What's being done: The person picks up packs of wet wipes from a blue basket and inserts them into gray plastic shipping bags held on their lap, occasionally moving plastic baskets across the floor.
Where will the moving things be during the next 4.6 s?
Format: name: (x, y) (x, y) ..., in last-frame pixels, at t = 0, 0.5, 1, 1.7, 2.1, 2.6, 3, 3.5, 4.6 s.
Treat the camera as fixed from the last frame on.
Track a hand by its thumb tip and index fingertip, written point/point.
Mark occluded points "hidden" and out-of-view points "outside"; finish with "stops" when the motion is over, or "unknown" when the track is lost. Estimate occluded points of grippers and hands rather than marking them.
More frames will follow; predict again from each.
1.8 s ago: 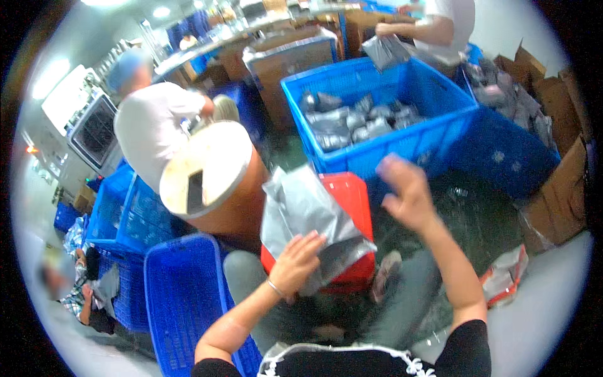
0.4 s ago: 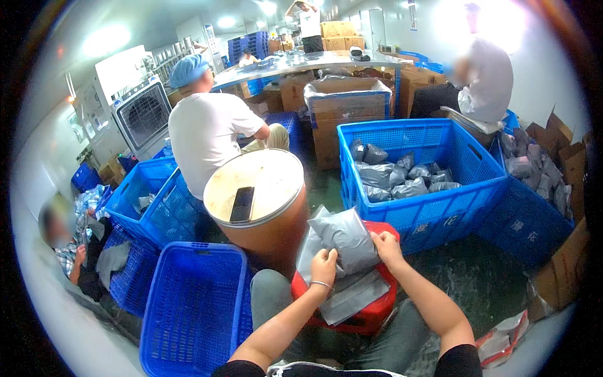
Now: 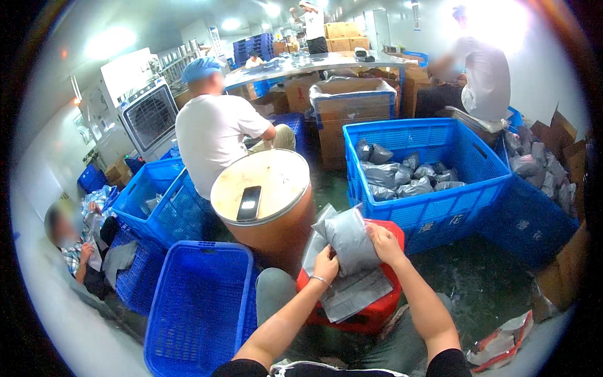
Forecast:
filled gray shipping bag: (350, 239) (382, 201) (429, 145) hidden hidden hidden hidden hidden hidden
stack of flat gray shipping bags: (351, 285) (351, 285) (351, 285) (348, 266) (348, 267) (348, 264) (341, 258) (335, 263) (335, 263)
left hand: (338, 254)/(338, 248) (335, 258)/(332, 246) (339, 264)/(341, 258) (326, 264)/(324, 248) (337, 291)/(338, 261) (344, 281)/(344, 254) (335, 281)/(337, 256) (443, 345)/(460, 339) (240, 330)/(246, 311)
right hand: (361, 237)/(366, 222) (388, 220)/(412, 190) (398, 208)/(410, 182) (356, 281)/(350, 254) (357, 268)/(356, 248) (359, 269)/(359, 250) (350, 265)/(350, 248) (353, 259)/(352, 255) (379, 241)/(376, 234)

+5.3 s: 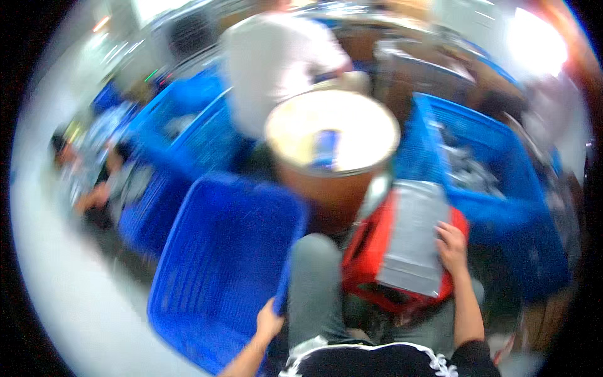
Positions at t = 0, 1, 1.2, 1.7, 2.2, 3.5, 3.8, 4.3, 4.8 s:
empty dark blue basket: (229, 269) (228, 271) (227, 267) (225, 269) (223, 277) (388, 138) (500, 113) (559, 153) (563, 126)
left hand: (284, 315)/(276, 297) (275, 312)/(270, 304) (276, 320)/(269, 312) (273, 324)/(250, 315) outside (267, 297)/(254, 281) (414, 115)/(384, 119) (440, 102)/(414, 99) (449, 56)/(436, 54)
right hand: (438, 242)/(440, 230) (437, 256)/(439, 231) (442, 254)/(442, 235) (403, 233)/(397, 226) (272, 205)/(274, 195) unknown

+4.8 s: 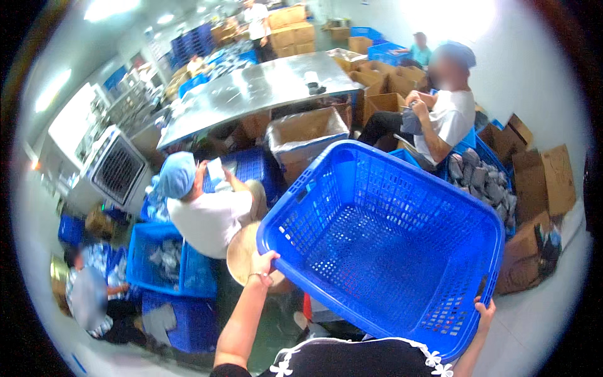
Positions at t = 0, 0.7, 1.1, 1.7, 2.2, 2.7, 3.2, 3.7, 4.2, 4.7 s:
empty dark blue basket: (380, 247) (363, 202) (357, 189) (299, 105) (290, 99) (272, 80) (260, 79) stops
left hand: (278, 254)/(275, 247) (278, 189)/(274, 185) (273, 156)/(270, 155) (296, 196)/(291, 184) (294, 249)/(285, 244) (273, 289)/(265, 287) outside outside outside outside
right hand: (477, 304)/(479, 299) (462, 233)/(463, 229) (453, 221)/(454, 216) (312, 102)/(324, 107) (299, 90)/(308, 97) (294, 96)/(301, 91) (361, 263)/(351, 261) (300, 279)/(295, 273) (275, 332)/(267, 327) (236, 320)/(234, 315)

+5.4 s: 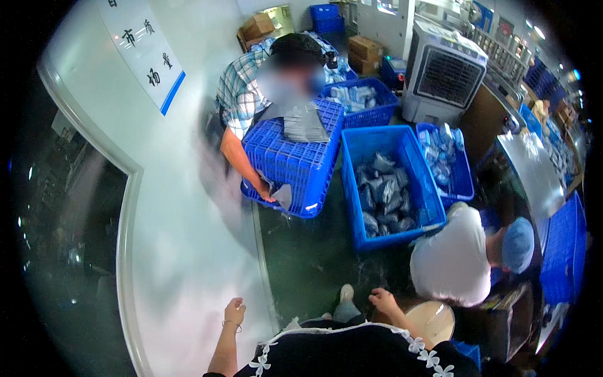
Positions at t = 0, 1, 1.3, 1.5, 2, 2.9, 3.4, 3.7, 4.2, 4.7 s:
blue basket full of wet wipe packs: (502, 228) (502, 228) (502, 228) (502, 228) (502, 228) (264, 83) (262, 82) (264, 79) (259, 78) (264, 81)
left hand: (242, 306)/(240, 300) (225, 228)/(222, 224) (223, 191)/(219, 187) (219, 165)/(214, 158) (231, 112)/(227, 106) (245, 106)/(245, 104) (250, 105)/(250, 103) (243, 88)/(245, 87) stops
right hand: (368, 298)/(373, 293) (299, 209)/(304, 207) (342, 236)/(343, 235) (344, 222)/(347, 222) (294, 123)/(297, 126) (261, 95)/(260, 95) (263, 97)/(264, 96) (248, 93)/(252, 94) stops

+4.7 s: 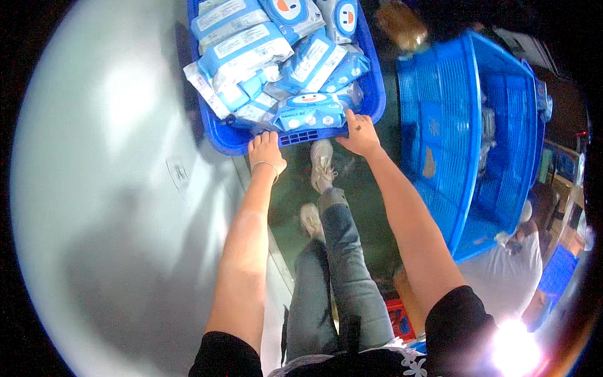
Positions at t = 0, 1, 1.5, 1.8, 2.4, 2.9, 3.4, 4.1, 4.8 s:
blue basket full of wet wipe packs: (283, 61) (284, 50) (281, 44) (282, 51) (295, 72) (307, 54) (321, 40) (301, 54) (311, 46)
left hand: (277, 156)/(274, 136) (275, 158)/(270, 132) (275, 154)/(273, 129) (276, 148)/(273, 130) (277, 143)/(272, 129) (276, 139)/(270, 126) (279, 118)/(273, 108) (277, 129)/(266, 115) (283, 123)/(274, 112)
right hand: (338, 139)/(346, 110) (338, 141)/(342, 113) (337, 136)/(343, 110) (339, 138)/(343, 111) (338, 134)/(343, 111) (334, 133)/(341, 117) (330, 114)/(340, 95) (328, 117)/(336, 97) (337, 108)/(341, 90)

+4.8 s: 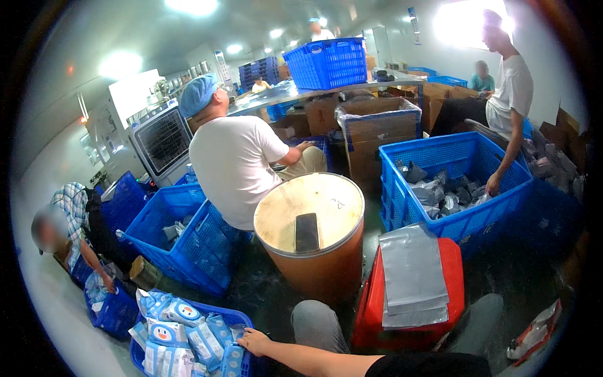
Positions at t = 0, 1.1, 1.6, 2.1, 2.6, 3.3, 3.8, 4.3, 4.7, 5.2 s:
blue basket full of wet wipe packs: (190, 341) (216, 350) (222, 347) (231, 348) (235, 363) (241, 342) stops
brown fiber drum with pale lid: (310, 234) (310, 234) (310, 234) (310, 234) (310, 234) (305, 230) (307, 231) (302, 240) stops
left hand: outside outside outside (265, 310)/(251, 309) (271, 320)/(246, 307) (264, 223)/(255, 229) (257, 231)/(253, 228) (255, 253)/(248, 249) (263, 266)/(250, 263) (264, 266)/(251, 259)
right hand: (253, 349)/(239, 341) (293, 352)/(279, 344) (301, 368)/(279, 351) unknown

